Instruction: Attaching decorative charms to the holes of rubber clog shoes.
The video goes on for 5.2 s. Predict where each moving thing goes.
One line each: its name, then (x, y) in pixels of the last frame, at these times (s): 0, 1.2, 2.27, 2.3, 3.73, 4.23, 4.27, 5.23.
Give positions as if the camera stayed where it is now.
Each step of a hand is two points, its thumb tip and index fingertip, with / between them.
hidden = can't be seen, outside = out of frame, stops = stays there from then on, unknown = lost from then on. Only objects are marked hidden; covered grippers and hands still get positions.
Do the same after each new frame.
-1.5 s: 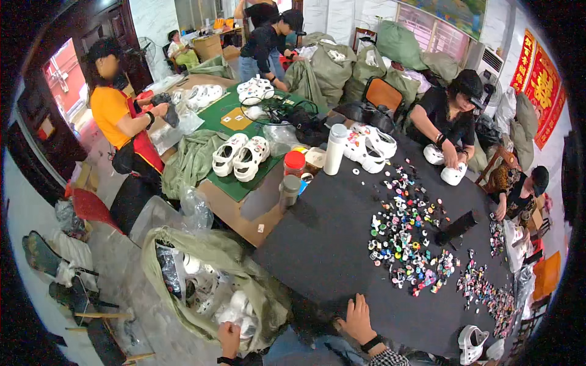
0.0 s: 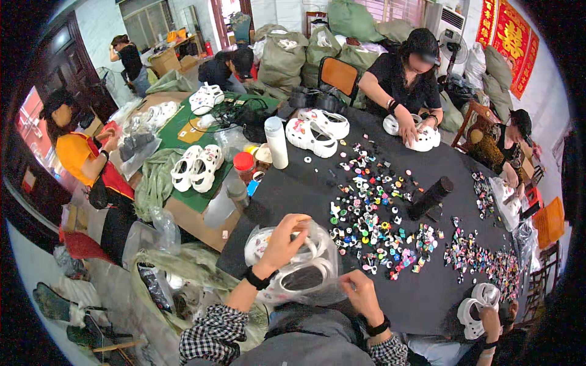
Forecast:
clear plastic bag: (293, 261) (307, 264) (249, 261) (250, 260) (303, 258) (293, 273) (291, 275) (195, 156)
pair of white clogs with multicolored charms: (288, 262) (292, 265) (338, 255) (343, 254) (481, 286) (476, 293) (475, 293) (490, 305)
white clog with green charms and paper stuffing: (471, 318) (471, 318) (471, 318) (471, 318) (471, 318) (471, 318) (471, 318) (423, 299)
white clog with green charms: (486, 296) (486, 296) (486, 296) (486, 296) (486, 296) (486, 296) (486, 296) (448, 294)
left hand: (307, 234)/(307, 222) (255, 274)/(251, 268) (198, 270)/(201, 266) (197, 270)/(201, 267) (250, 284)/(248, 275) (229, 299)/(230, 291) (219, 298)/(223, 291) (177, 159)/(173, 144)
right hand: (342, 285)/(343, 281) (324, 276)/(321, 256) (370, 274)/(375, 263) (376, 273)/(382, 263) (490, 311)/(492, 309) (479, 296)/(480, 296) (479, 296)/(480, 294) (437, 329)/(439, 323)

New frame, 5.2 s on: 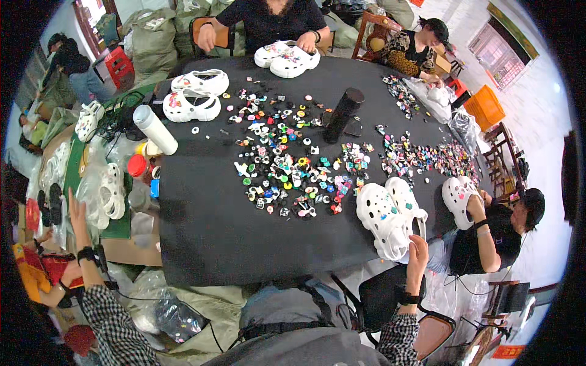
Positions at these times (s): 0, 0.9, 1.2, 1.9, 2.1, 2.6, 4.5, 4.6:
clear plastic bag: (93, 188) (120, 174) stops
white clog with green charms and paper stuffing: (381, 220) (383, 216) (379, 208) (293, 215) (235, 243) (206, 259) (202, 246) (202, 246)
white clog with green charms: (407, 210) (408, 204) (403, 194) (311, 178) (249, 208) (226, 232) (244, 242) (244, 242)
left hand: (79, 202)/(70, 190) (199, 306)/(199, 301) (218, 311)/(216, 306) (220, 314)/(221, 309) (220, 310)/(217, 304) (208, 281)/(199, 272) (330, 274)/(331, 252) (327, 274)/(328, 252)
right hand: (412, 244)/(411, 237) (363, 206)/(367, 197) (350, 197)/(351, 187) (341, 211)/(342, 195) (267, 230)/(271, 221) (240, 256)/(237, 244) (357, 197)/(343, 191) (359, 197)/(346, 191)

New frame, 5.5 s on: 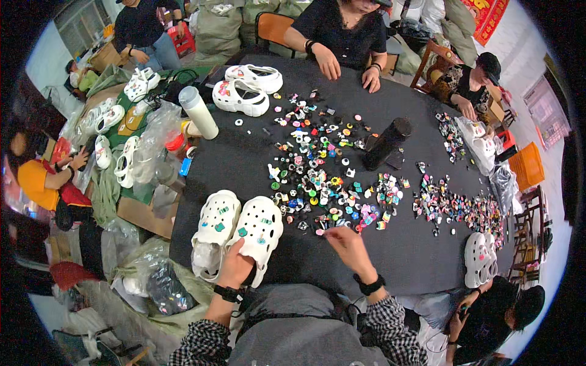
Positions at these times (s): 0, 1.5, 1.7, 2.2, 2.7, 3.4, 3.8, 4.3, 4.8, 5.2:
white clog with green charms: (256, 236) (255, 236) (254, 236) (253, 237) (256, 237) (257, 236) (255, 235) (265, 248) (270, 260) (270, 261)
small pink charm: hidden hidden hidden hidden hidden (370, 210) (374, 209) (320, 246) (340, 239) (332, 238)
right hand: (331, 239)/(329, 233) (364, 234)/(364, 227) (359, 238)/(358, 232) (374, 216)/(373, 212) (367, 211)/(365, 207) (371, 212)/(373, 208) (372, 209)/(374, 208) (319, 246)/(320, 242) (340, 239)/(343, 235) (331, 241)/(331, 239)

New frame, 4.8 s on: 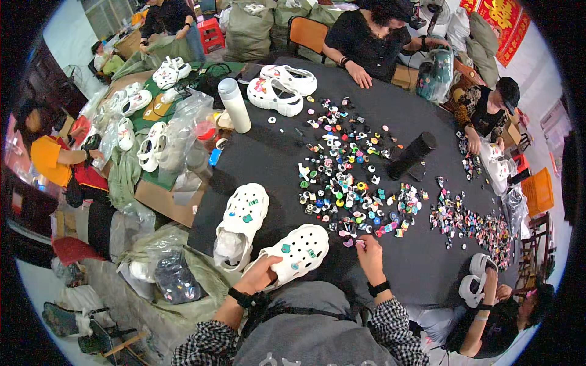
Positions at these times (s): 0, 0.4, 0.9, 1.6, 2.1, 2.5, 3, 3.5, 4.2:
small pink charm: (359, 242) (353, 241) (321, 237) (318, 240) (314, 240) (309, 235) (300, 231) hidden hidden
left hand: (284, 267)/(286, 253) (269, 274)/(276, 259) (284, 269)/(290, 258) (292, 259)/(298, 251) stops
right hand: (359, 242)/(362, 239) (351, 243)/(351, 241) (319, 241)/(320, 238) (320, 236)/(320, 235) (315, 241)/(317, 237) (310, 236)/(312, 231) (303, 234)/(302, 231) (304, 238)/(305, 234) (304, 239)/(307, 234)

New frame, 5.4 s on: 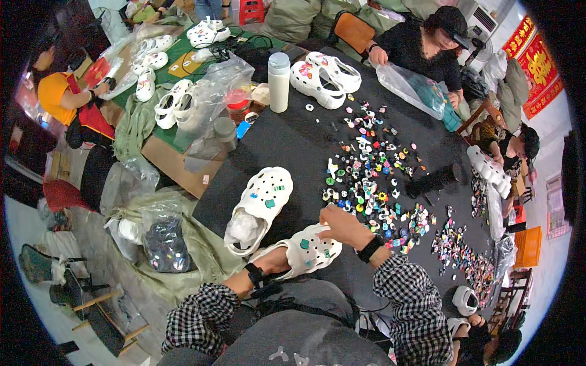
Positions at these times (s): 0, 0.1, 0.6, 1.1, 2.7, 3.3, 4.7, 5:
white clog with green charms: (307, 252) (308, 251) (307, 253) (310, 255) (308, 253) (313, 255) (309, 263) (308, 267)
left hand: (308, 250)/(317, 245) (309, 250)/(319, 245) (309, 253)/(318, 249) (311, 258)/(320, 252) (316, 256)/(325, 249) (318, 264)/(326, 247) (302, 269)/(312, 256) (309, 267)/(318, 254)
right hand: (320, 234)/(324, 225) (322, 234)/(324, 221) (320, 237)/(321, 227) (322, 239)/(324, 228) (325, 238)/(327, 230) (326, 242)/(326, 226) (333, 266)/(330, 244) (335, 279)/(336, 251)

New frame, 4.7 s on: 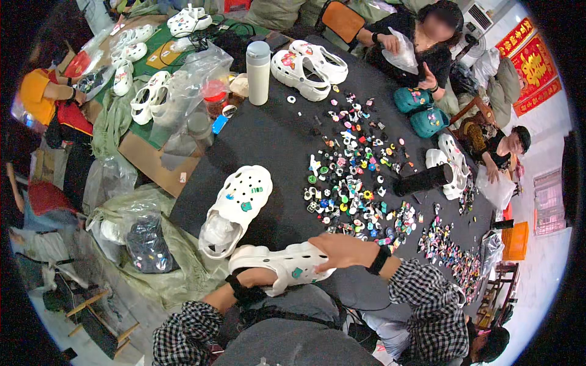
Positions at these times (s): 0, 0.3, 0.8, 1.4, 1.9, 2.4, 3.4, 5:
white clog with green charms: (291, 265) (291, 270) (286, 270) (286, 269) (288, 267) (292, 266) (282, 238) (287, 233)
left hand: (284, 273)/(294, 258) (292, 271)/(301, 256) (292, 277)/(302, 264) (293, 273)/(303, 261) (296, 267)/(306, 254) (295, 262)/(304, 248) (277, 240)/(285, 228) (219, 197)/(237, 195)
right hand: (316, 270)/(313, 245) (319, 282)/(319, 253) (317, 281)/(321, 257) (317, 278)/(321, 256) (317, 275)/(319, 248) (315, 269)/(317, 241) (339, 250)/(346, 248) (266, 258)/(270, 235)

